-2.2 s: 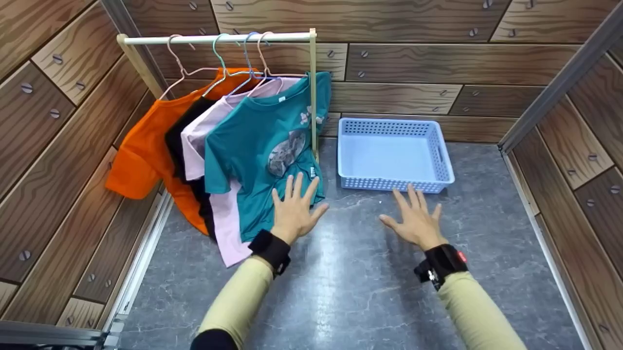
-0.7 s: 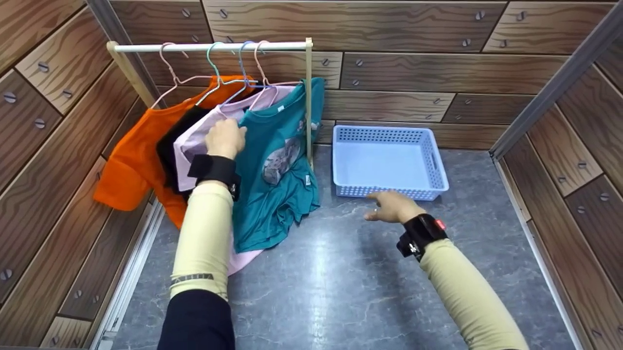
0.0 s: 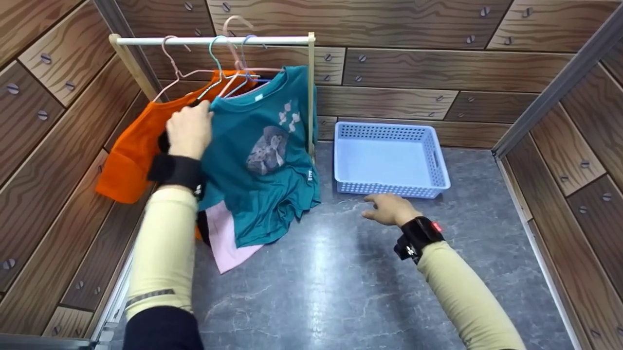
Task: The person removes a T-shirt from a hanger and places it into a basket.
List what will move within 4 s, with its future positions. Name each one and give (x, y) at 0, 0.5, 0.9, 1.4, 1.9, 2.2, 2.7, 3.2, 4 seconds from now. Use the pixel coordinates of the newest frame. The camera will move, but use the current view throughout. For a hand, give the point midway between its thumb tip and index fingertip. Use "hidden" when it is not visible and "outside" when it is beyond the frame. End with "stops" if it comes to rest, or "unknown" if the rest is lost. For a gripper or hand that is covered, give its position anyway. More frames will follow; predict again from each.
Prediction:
teal T-shirt: (261, 156) (252, 187) (263, 193) (313, 195) (371, 214) (355, 218) (349, 219) (346, 221) (332, 238)
pink hanger: (240, 70) (234, 133) (290, 156) (330, 141) (383, 139) (358, 158) (340, 165) (344, 165) (363, 160)
left hand: (223, 120) (209, 171) (245, 177) (288, 166) (334, 165) (335, 172) (340, 172) (331, 172) (363, 168)
right hand: (369, 209) (375, 207) (364, 183) (407, 176) (453, 180) (430, 185) (419, 188) (426, 195) (349, 216)

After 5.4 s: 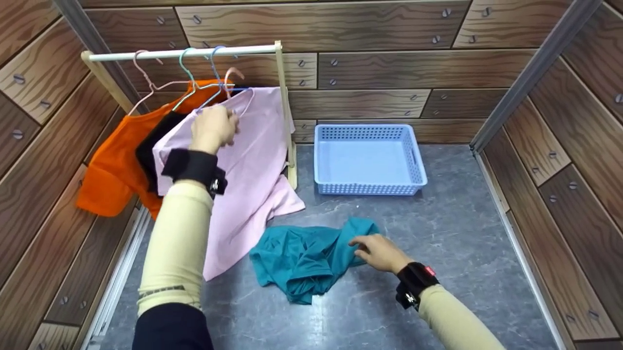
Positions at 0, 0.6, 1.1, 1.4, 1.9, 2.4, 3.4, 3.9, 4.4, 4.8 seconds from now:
teal T-shirt: (310, 258) (310, 258) (310, 258) (310, 258) (306, 257) (325, 255) (342, 249) (356, 172) (347, 151) (342, 160)
pink hanger: (234, 105) (259, 82) (262, 93) (255, 98) stops
left hand: (250, 131) (269, 95) (269, 116) (237, 134) (229, 198) (275, 215) (286, 218) (291, 216) (282, 224) (280, 223)
right hand: (359, 251) (366, 256) (362, 256) (356, 247) (323, 251) (350, 229) (369, 226) (380, 156) (370, 145) (352, 171)

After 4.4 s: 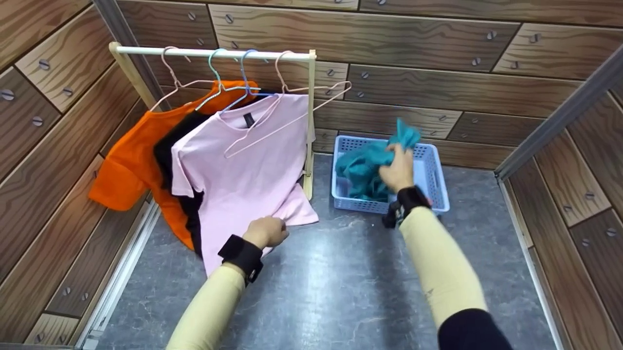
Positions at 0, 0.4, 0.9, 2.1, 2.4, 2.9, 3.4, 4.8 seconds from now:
teal T-shirt: (370, 168) (362, 176) (371, 182) stops
light pink T-shirt: (248, 172) (248, 172) (248, 172) (255, 184) (256, 178) (238, 196) (240, 218) (349, 235)
blue hanger: (248, 92) (248, 92) (248, 92) (254, 93) (244, 82) (211, 120) (210, 175) (362, 173)
left hand: (294, 238) (293, 236) (271, 186) (240, 133) (226, 124) (194, 161) (191, 201) (329, 186)
right hand: (394, 165) (371, 189) (378, 210) (379, 254) (372, 253) (370, 256) (369, 260) (431, 224)

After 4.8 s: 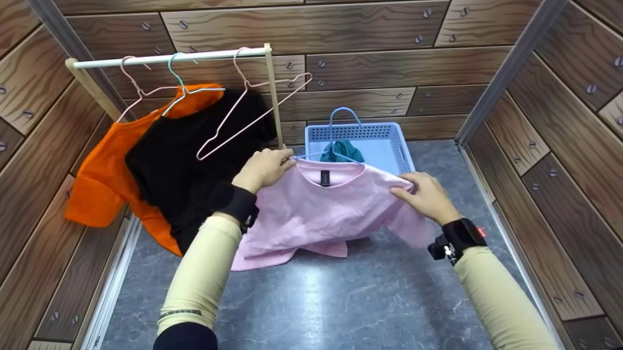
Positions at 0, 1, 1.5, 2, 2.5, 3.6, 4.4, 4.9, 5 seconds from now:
light pink T-shirt: (326, 209) (317, 219) (316, 216) (316, 215) (315, 218) (304, 246) (296, 253) stops
blue hanger: (331, 153) (320, 167) (311, 171) (308, 171) (304, 167) (321, 167) (227, 146) (238, 110) (243, 95)
left hand: (302, 169) (325, 173) (308, 174) (299, 175) (296, 174) (328, 158) (238, 142) (246, 111) (251, 98)
right hand: (400, 189) (367, 183) (387, 186) (390, 188) (380, 189) (308, 229) (346, 235) (355, 238) (356, 238)

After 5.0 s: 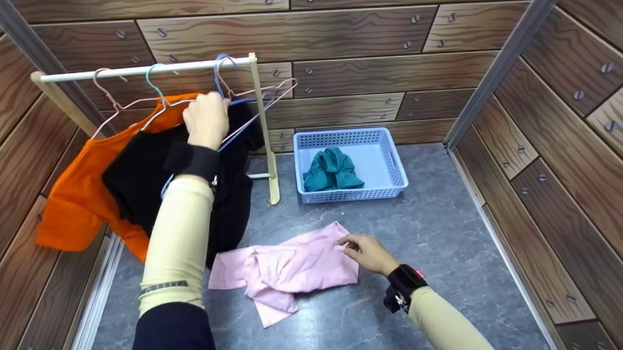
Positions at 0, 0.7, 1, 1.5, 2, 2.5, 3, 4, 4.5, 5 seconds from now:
light pink T-shirt: (287, 269) (287, 269) (287, 269) (285, 269) (310, 271) (334, 272) (335, 255) (362, 158) (352, 172) (362, 194)
blue hanger: (228, 107) (243, 103) stops
light blue plastic basket: (349, 165) (349, 165) (349, 165) (349, 165) (349, 165) (349, 165) (349, 165) (349, 165) (349, 165) (361, 183)
left hand: (236, 110) (249, 108) (232, 121) (222, 169) (250, 202) (265, 214) (266, 213) (254, 222) stops
right hand: (350, 250) (355, 253) (349, 256) (314, 268) unknown

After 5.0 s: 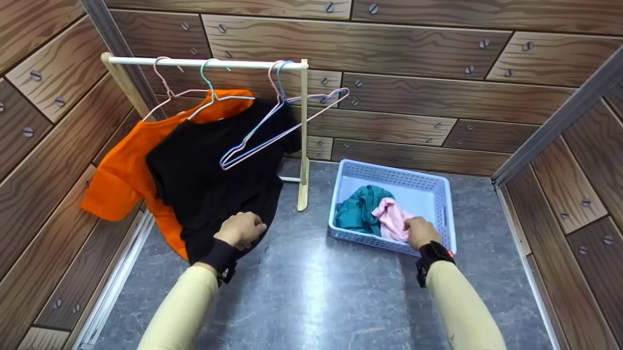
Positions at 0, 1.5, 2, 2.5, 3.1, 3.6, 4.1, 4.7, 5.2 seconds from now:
light pink T-shirt: (392, 219) (397, 234) stops
black T-shirt: (216, 175) (216, 188) (220, 187) (222, 191) (208, 210) (202, 229) (206, 247) (286, 270) (318, 270)
mint green hanger: (214, 98) (214, 99) (218, 101) (218, 94) (189, 134) (181, 176) (222, 198) (292, 190) (327, 186)
left hand: (275, 230) (198, 141) (206, 143) (207, 134) (181, 173) (174, 212) (201, 221) (267, 201) (298, 201)
right hand: (413, 236) (393, 266) (386, 276) (386, 279) (379, 280) (374, 282) (373, 274) (374, 245) (412, 226)

